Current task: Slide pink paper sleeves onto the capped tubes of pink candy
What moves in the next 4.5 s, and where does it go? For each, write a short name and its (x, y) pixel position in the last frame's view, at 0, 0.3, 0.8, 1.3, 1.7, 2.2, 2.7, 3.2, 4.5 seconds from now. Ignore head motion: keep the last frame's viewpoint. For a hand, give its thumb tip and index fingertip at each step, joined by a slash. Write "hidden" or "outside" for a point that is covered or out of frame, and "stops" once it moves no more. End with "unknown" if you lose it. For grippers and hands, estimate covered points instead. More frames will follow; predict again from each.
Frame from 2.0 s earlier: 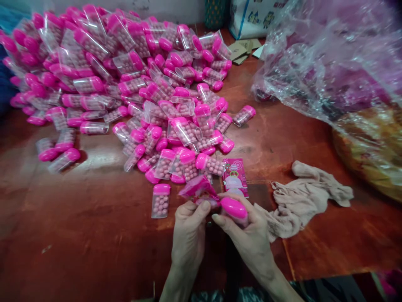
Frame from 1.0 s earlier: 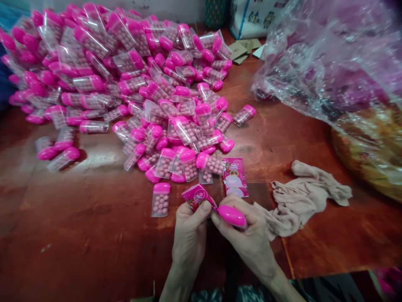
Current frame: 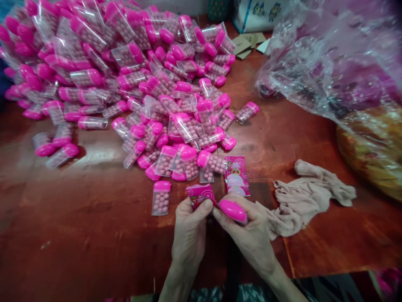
pink printed sleeve: (201, 195) (202, 196) (202, 195) (203, 194) (202, 190) (201, 191) (199, 187) (209, 205) (236, 224)
pink-capped candy tube: (233, 212) (232, 212) (231, 211) (231, 211) (231, 209) (230, 208) (242, 207) (248, 213) (248, 213)
left hand: (213, 199)/(211, 197) (214, 199)/(211, 197) (213, 198)/(211, 196) (211, 197)/(210, 197) (211, 194)/(208, 192) (210, 194)/(209, 196) (202, 188)/(204, 187) (207, 203)/(218, 198) (230, 225)/(218, 213)
right hand: (215, 209)/(218, 216) (215, 208)/(219, 218) (215, 207)/(222, 217) (215, 208)/(222, 216) (215, 207)/(220, 212) (211, 209)/(218, 212) (232, 212)/(237, 191) (228, 229)/(230, 214) (256, 247)/(249, 237)

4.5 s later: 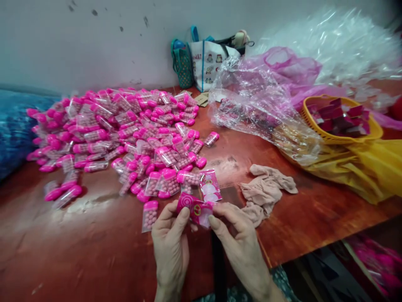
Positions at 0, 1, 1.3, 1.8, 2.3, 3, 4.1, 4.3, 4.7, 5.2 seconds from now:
pink printed sleeve: (195, 209) (185, 215) (191, 215) (192, 218) (183, 210) (187, 217) (182, 211) stops
pink-capped candy tube: (215, 209) (215, 209) (215, 209) (215, 209) (215, 209) (215, 209) (210, 213) stops
left hand: (190, 209)/(184, 205) (184, 207)/(193, 200) (191, 215)/(202, 207) (190, 213)/(198, 209) (178, 208)/(183, 202) (183, 207)/(187, 207) (180, 201)/(180, 203) (180, 201)/(180, 202) stops
right hand: (207, 221)/(204, 217) (200, 220)/(194, 220) (203, 215)/(202, 219) (211, 214)/(200, 210) (208, 215)/(205, 210) (192, 229)/(189, 235) (209, 222)/(216, 207) (208, 225)/(213, 209) stops

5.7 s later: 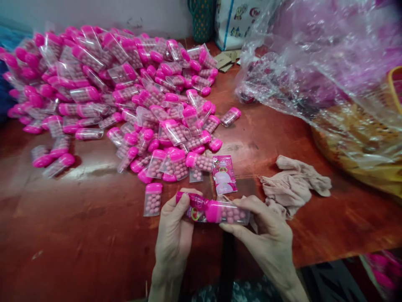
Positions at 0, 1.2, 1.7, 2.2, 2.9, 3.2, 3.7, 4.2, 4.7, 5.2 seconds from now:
pink printed sleeve: (193, 206) (194, 204) (203, 210) (207, 210) (205, 207) (202, 205) (197, 203) (199, 203) (202, 205) (205, 208)
pink-capped candy tube: (228, 213) (236, 205) (248, 190) (248, 190) (248, 190) (248, 190) (243, 194) (249, 207) (232, 207) (235, 220)
left hand: (189, 193)/(194, 194) (195, 194)/(192, 194) (203, 201)/(201, 200) (208, 204)/(206, 216) (209, 208)/(205, 211) (203, 203)/(199, 206) (196, 195)/(189, 199) (199, 195)/(191, 197) (203, 199)/(201, 206) (211, 205)/(206, 206)
right hand: (226, 226)/(233, 206) (234, 215)/(242, 196) (227, 212)/(226, 200) (233, 211)/(218, 198) (223, 207)/(221, 211) (259, 194)/(254, 200) (236, 206)/(238, 185) (238, 206)/(235, 191) (224, 220)/(224, 191) (217, 232)/(219, 202)

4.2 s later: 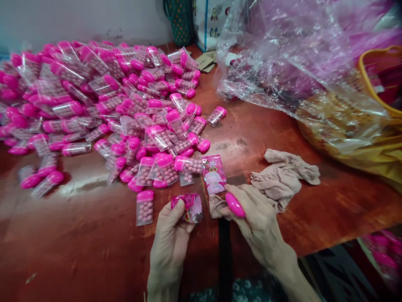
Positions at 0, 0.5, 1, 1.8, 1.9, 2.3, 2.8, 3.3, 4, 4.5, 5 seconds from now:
pink printed sleeve: (188, 207) (191, 209) (193, 211) (200, 212) (199, 211) (198, 211) (200, 212) (196, 209) (210, 200) (199, 192) (203, 194)
pink-capped candy tube: (237, 206) (219, 207) (224, 219) (234, 217) (232, 217) (232, 217) (232, 219) (227, 221) (228, 213) (223, 210) (219, 215)
left hand: (187, 199)/(180, 202) (191, 202)/(190, 209) (199, 208)/(195, 209) (205, 209)/(207, 219) (205, 209)/(209, 219) (202, 208)/(204, 219) (211, 210)/(216, 207) (208, 211)/(209, 206) (208, 207)/(204, 190) (208, 197)/(195, 180) (211, 201)/(192, 179)
right hand: (227, 206)/(222, 191) (211, 222)/(212, 192) (206, 234)/(208, 203) (212, 233)/(222, 212) (212, 236)/(220, 214) (212, 238)/(219, 213) (212, 243)/(218, 217) (206, 244)/(215, 219) (208, 223)/(218, 205) (208, 216)/(215, 208) (200, 226)/(213, 219)

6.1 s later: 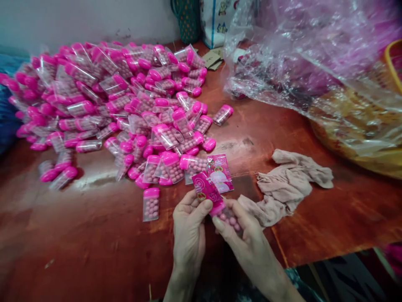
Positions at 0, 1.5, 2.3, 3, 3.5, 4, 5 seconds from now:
pink printed sleeve: (207, 189) (218, 178) (253, 187) (250, 187) (254, 194) (262, 196) (239, 188)
pink-capped candy tube: (226, 216) (225, 203) (230, 211) (226, 212) (224, 208) (233, 211) (218, 205)
left hand: (214, 199)/(206, 189) (227, 209)/(229, 197) (237, 222)/(237, 215) (230, 215)/(233, 213) (227, 213)/(231, 213) (235, 218)/(240, 209) (216, 207)/(217, 200)
right hand: (215, 219)/(213, 206) (232, 207)/(231, 186) (232, 204)/(230, 199) (236, 203)/(232, 198) (226, 206)/(223, 202) (233, 202)/(232, 194) (221, 210)/(221, 222)

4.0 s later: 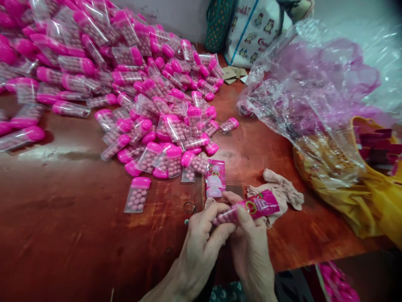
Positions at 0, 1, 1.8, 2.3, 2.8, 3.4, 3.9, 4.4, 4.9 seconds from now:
pink printed sleeve: (260, 205) (239, 194) (237, 191) (241, 194) (246, 197) (242, 193) (231, 189) (224, 188) (226, 185)
pink-capped candy tube: (231, 215) (216, 207) (214, 205) (224, 213) (236, 223) (233, 217) (233, 214) (227, 213) (238, 209)
left hand: (230, 222)/(235, 214) (215, 208)/(215, 202) (217, 209)/(214, 197) (211, 210)/(220, 204) (227, 219)/(243, 213) (227, 210)/(230, 219) (228, 218)/(227, 227) (222, 194)/(227, 189) (229, 204)/(235, 206)
right hand: (235, 206)/(233, 198) (219, 213)/(215, 225) (223, 203)/(215, 219) (224, 214)/(217, 204) (236, 221)/(229, 225) (234, 214)/(226, 213) (239, 207)/(231, 219) (230, 212)/(218, 220) (235, 215)/(224, 225)

